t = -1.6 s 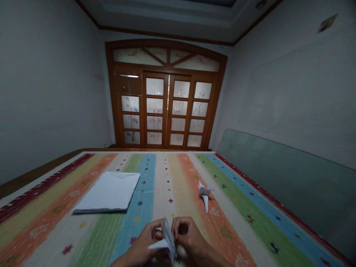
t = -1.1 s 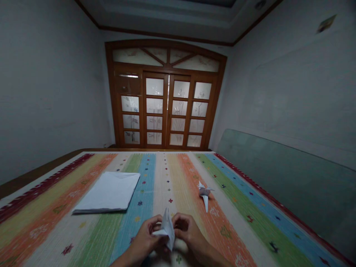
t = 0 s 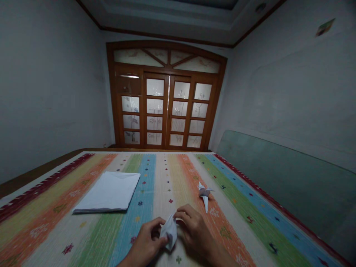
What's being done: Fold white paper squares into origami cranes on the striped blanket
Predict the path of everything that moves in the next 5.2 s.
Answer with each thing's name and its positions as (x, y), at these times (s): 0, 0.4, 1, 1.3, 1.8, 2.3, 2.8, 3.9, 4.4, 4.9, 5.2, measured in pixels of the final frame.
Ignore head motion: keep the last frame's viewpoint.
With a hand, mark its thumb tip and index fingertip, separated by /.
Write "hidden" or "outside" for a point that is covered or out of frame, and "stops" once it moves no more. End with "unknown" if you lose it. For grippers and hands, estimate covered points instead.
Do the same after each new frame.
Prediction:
white origami crane: (170, 232) (169, 232) (169, 229) (169, 230) (170, 230) (170, 238) (170, 240) (170, 233) (168, 223) (182, 205) (192, 197)
left hand: (168, 242)/(169, 235) (169, 241)/(171, 235) (173, 236)/(171, 232) (173, 236)/(173, 233) (172, 237)/(173, 234) (170, 241)/(172, 231) (167, 244)/(171, 230) (171, 237)/(174, 230) (171, 228)/(169, 218) (171, 230)/(168, 217) (171, 229)/(168, 223)
right hand: (181, 223)/(173, 221) (179, 223)/(175, 226) (174, 223)/(172, 222) (174, 223)/(175, 224) (175, 220)/(174, 217) (177, 225)/(177, 226) (176, 224)/(177, 224) (175, 217)/(176, 216) (168, 230)/(170, 216) (183, 205)/(185, 196) (194, 199)/(193, 190)

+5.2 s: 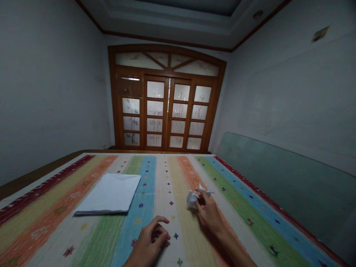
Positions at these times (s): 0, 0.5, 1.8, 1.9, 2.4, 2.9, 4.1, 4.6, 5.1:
white origami crane: (192, 200) (201, 197) stops
white paper square: (111, 193) (111, 193) (111, 193) (111, 193) (111, 192) (123, 189) (165, 219) stops
left hand: (171, 231)/(169, 226) (170, 232)/(170, 229) (137, 205)/(141, 200) (133, 204)/(137, 199) (129, 202)/(130, 198) (133, 204)/(137, 201) (152, 256)/(159, 249) (163, 240)/(170, 215) (163, 226)/(166, 208)
right hand: (194, 201)/(193, 192) (205, 201)/(199, 193) (199, 211)/(191, 212) (193, 215)/(185, 216) (178, 236)/(173, 215) (176, 236)/(172, 217) (178, 243)/(172, 220) (175, 239)/(169, 220) (169, 233)/(167, 211)

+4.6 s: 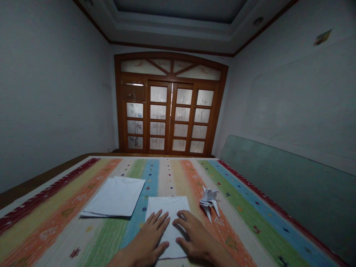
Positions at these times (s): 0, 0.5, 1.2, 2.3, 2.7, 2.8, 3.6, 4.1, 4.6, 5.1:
left hand: (166, 246)/(173, 219) (167, 231)/(170, 212) (161, 231)/(161, 206) (157, 233)/(158, 208) (157, 234)/(159, 208) (157, 235)/(160, 209) outside/(164, 222) (154, 259)/(169, 227) (141, 259)/(166, 231) (148, 232)/(158, 224)
right hand: (179, 245)/(172, 225) (173, 239)/(171, 215) (176, 221)/(179, 203) (179, 222)/(182, 204) (179, 222)/(181, 206) (179, 222)/(181, 206) (182, 243)/(177, 225) outside/(170, 225) (195, 251)/(176, 227) (195, 232)/(183, 223)

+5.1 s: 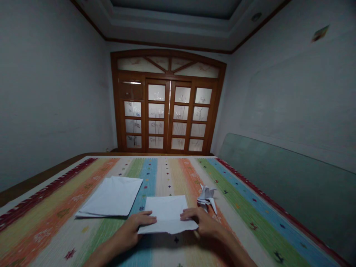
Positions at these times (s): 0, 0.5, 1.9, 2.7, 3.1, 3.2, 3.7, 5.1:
white paper square: (167, 217) (166, 213) (166, 217) (165, 216) (165, 216) (165, 216) (170, 225) (167, 214)
left hand: (145, 231)/(155, 223) (148, 218)/(150, 202) (157, 237)/(165, 217) (150, 223)/(150, 206) (148, 223)/(149, 205) (147, 224)/(150, 204) (147, 230)/(159, 212) (153, 212)/(155, 212)
right hand: (192, 230)/(180, 222) (187, 219)/(183, 213) (173, 232)/(172, 212) (183, 222)/(180, 207) (184, 221)/(180, 207) (183, 221)/(179, 207) (182, 218)/(178, 211) (189, 213)/(183, 214)

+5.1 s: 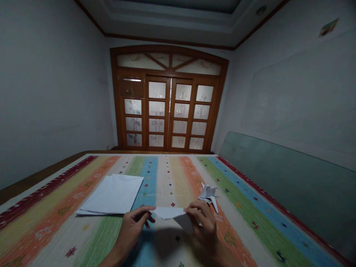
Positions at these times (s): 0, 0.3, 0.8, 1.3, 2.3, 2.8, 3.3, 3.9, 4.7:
white paper square: (168, 213) (168, 213) (170, 216) (167, 218) (156, 236) (156, 238) (159, 238) (158, 235) (161, 213)
left hand: (154, 211)/(155, 211) (152, 212)/(154, 212) (162, 220)/(163, 212) (157, 211)/(159, 209) (150, 219)/(157, 215) (150, 222)/(157, 227) (155, 227)/(161, 224) (153, 216)/(156, 219) (152, 222)/(158, 225)
right hand: (190, 211)/(184, 213) (190, 211)/(183, 212) (181, 209)/(180, 213) (177, 215)/(177, 217) (182, 227)/(176, 223) (183, 235)/(173, 235) (177, 231)/(170, 229) (179, 225)/(173, 224) (185, 221)/(178, 224)

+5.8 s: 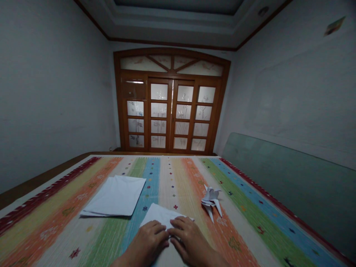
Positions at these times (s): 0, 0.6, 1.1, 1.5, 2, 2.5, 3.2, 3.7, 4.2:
white paper square: (164, 219) (166, 227) (167, 230) (167, 231) (169, 220) (169, 220) (168, 220) (168, 217) (167, 220)
left hand: (165, 242)/(170, 239) (158, 231)/(161, 223) (155, 245)/(167, 230) outside/(168, 233) (159, 231)/(163, 224) (156, 226)/(161, 226) (146, 230)/(161, 226) (154, 225)/(159, 215) (155, 225)/(157, 212)
right hand: (174, 239)/(166, 236) (176, 231)/(171, 234) (179, 237)/(171, 229) (175, 244)/(170, 235) (177, 231)/(174, 233) (178, 231)/(172, 236) (178, 233)/(172, 234) (179, 230)/(173, 231) (176, 233)/(171, 236)

